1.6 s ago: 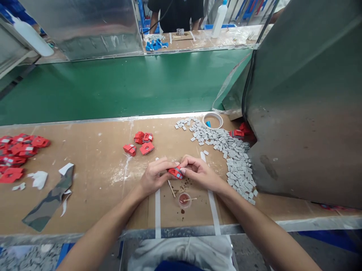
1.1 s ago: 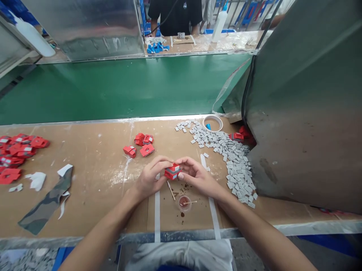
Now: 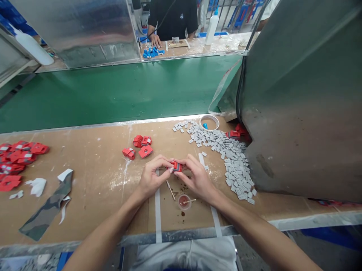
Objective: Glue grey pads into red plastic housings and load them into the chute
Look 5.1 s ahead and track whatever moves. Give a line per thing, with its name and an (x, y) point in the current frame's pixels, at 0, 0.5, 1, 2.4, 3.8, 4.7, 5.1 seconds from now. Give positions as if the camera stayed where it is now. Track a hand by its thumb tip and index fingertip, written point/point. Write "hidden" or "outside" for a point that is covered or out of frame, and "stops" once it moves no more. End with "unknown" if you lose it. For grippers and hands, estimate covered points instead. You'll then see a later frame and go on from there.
red plastic housing: (176, 166) (174, 161) (174, 167) (319, 197) stops
red plastic housing: (145, 152) (145, 152) (145, 152) (159, 158) (168, 169) (172, 170) (174, 171)
thin wooden glue stick: (189, 201) (189, 201) (189, 201) (189, 201) (189, 201) (183, 166) (181, 167)
left hand: (172, 169)/(174, 170) (173, 168)/(174, 156) (176, 173)/(179, 164) (161, 159)/(158, 153) (173, 177)/(177, 160) (175, 176)/(179, 168) (175, 177)/(180, 168)
right hand: (175, 172)/(173, 164) (176, 166)/(176, 159) (178, 168)/(182, 174) (352, 220)/(344, 216) (193, 200)/(194, 203) (187, 165)/(190, 169) (182, 166)/(185, 170)

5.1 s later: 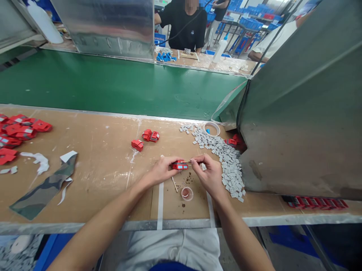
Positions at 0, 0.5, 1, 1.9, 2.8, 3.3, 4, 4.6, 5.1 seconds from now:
red plastic housing: (180, 165) (181, 165) (182, 163) (185, 163) (187, 163) (189, 161) (195, 161) (197, 153) (199, 155)
thin wooden glue stick: (188, 161) (189, 161) (192, 196) stops
small grey pad: hidden hidden hidden (194, 156) (186, 165) (185, 166) (184, 167) (183, 160) (186, 161)
left hand: (180, 170)/(185, 163) (177, 170)/(185, 163) (181, 168)/(184, 160) (183, 169)/(185, 161) (180, 170)/(185, 165) (175, 170)/(183, 165) (177, 166)/(187, 163) (181, 165)/(185, 160) (182, 163)/(181, 165)
right hand: (191, 160)/(192, 164) (193, 162)/(193, 166) (196, 195)/(192, 187) (195, 155)/(193, 156) (186, 165)/(189, 168) (187, 166)/(188, 172) (183, 165)/(185, 170) (186, 162)/(182, 158) (182, 165)/(183, 162)

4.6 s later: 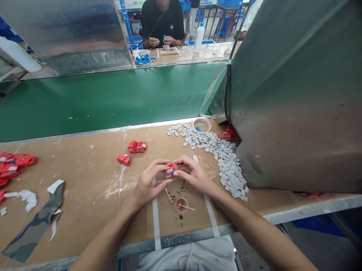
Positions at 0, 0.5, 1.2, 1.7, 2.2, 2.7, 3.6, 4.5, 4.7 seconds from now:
red plastic housing: (170, 170) (173, 171) (165, 168) (170, 174) (317, 212) (324, 188) (307, 195) stops
red plastic housing: (124, 160) (124, 160) (124, 160) (124, 160) (126, 159) (128, 158) (155, 168) stops
thin wooden glue stick: (188, 208) (188, 208) (188, 208) (188, 208) (188, 208) (188, 208) (184, 206) (192, 193) (184, 169)
left hand: (169, 177)/(172, 171) (169, 174)/(169, 176) (168, 173)/(170, 162) (169, 180)/(173, 165) unknown
right hand: (172, 173)/(170, 167) (169, 177)/(172, 172) (172, 169)/(171, 169) (174, 173)/(179, 178) (325, 215)/(319, 219) (323, 189)/(317, 188) (186, 210)/(182, 211) (198, 186)/(201, 191) (190, 164)/(195, 168)

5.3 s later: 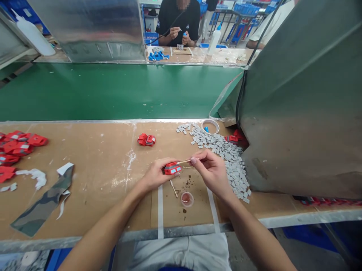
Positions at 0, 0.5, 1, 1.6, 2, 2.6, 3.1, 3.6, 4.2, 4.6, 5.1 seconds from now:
thin wooden glue stick: (184, 162) (178, 165) (179, 165) (192, 200) stops
small grey pad: hidden hidden hidden hidden (199, 147) (194, 154) (187, 162) (186, 163) (183, 166) stops
left hand: (181, 174)/(181, 163) (179, 174)/(181, 164) (178, 172)/(180, 163) (176, 169)/(171, 166) (176, 170)/(170, 164) (177, 170)/(176, 160) (178, 172)/(178, 164) (179, 173)/(180, 163) (178, 175)/(180, 163) (177, 176)/(181, 167) (176, 172)/(178, 166)
right hand: (192, 158)/(192, 162) (184, 163)/(184, 167) (183, 164)/(184, 169) (195, 194)/(190, 187) (201, 147)/(197, 147) (194, 155)/(189, 152) (187, 161)/(183, 160) (186, 161)/(185, 163) (183, 166)/(181, 165) (183, 170)/(183, 173) (181, 168)/(180, 171)

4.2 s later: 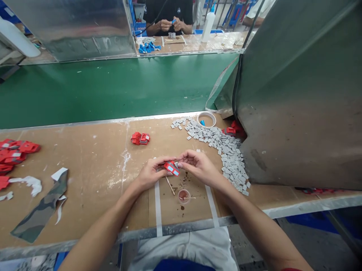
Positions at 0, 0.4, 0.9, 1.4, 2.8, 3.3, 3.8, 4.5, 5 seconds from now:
red plastic housing: (171, 168) (171, 170) (170, 166) (168, 168) (172, 161) (174, 161) (166, 160) (177, 160) (307, 204)
red plastic housing: (145, 139) (145, 139) (145, 139) (145, 139) (145, 139) (145, 139) (145, 139) (145, 139) (145, 146)
small grey pad: (177, 164) (176, 166) (175, 165) (172, 167) (173, 160) (175, 161) (169, 162) hidden hidden
left hand: (173, 173)/(176, 160) (173, 174)/(177, 165) (172, 170)/(174, 163) (166, 170)/(172, 164) (171, 164)/(170, 164) (172, 164)/(169, 166) (170, 165)/(171, 155) (159, 157)/(158, 144) (152, 148)/(150, 145)
right hand: (177, 165)/(176, 163) (178, 168)/(179, 171) (176, 166)/(175, 169) (172, 169)/(173, 170) (168, 166)/(169, 158) (170, 166)/(172, 162) (173, 161)/(172, 160) (184, 164)/(187, 169) (320, 211)/(312, 211)

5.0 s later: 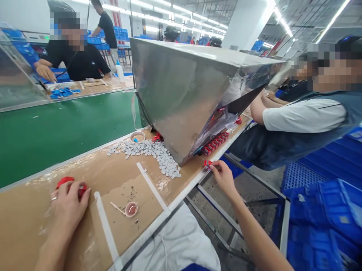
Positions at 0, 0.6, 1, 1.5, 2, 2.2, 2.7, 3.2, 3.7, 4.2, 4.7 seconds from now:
red plastic housing: (208, 164) (208, 149) (203, 156) stops
red plastic housing: (81, 190) (80, 192) (97, 194) (94, 194) (91, 192) (97, 192) (103, 189) (105, 191) (106, 191) (103, 191) (102, 191)
thin wooden glue stick: (134, 209) (134, 209) (134, 209) (132, 209) (136, 203) (136, 201) (111, 177) (110, 181) (110, 182) (133, 205) (135, 209)
left hand: (88, 186)/(87, 184) (80, 187)/(80, 184) (94, 187)/(99, 187) (101, 190)/(99, 186) (99, 193)/(106, 183) (106, 193)/(104, 183) (109, 192)/(110, 183) (111, 192)/(112, 184) (111, 193)/(113, 183) (109, 193)/(109, 187) (110, 192)/(110, 186)
right hand: (211, 164)/(211, 166) (210, 152)/(211, 152) (171, 191)/(168, 188) (129, 209)/(129, 214) (137, 198)/(141, 199) (137, 193)/(143, 196) (112, 172)/(119, 173) (111, 178)/(117, 179) (110, 180)/(115, 183) (133, 201)/(133, 203) (140, 155)/(138, 157)

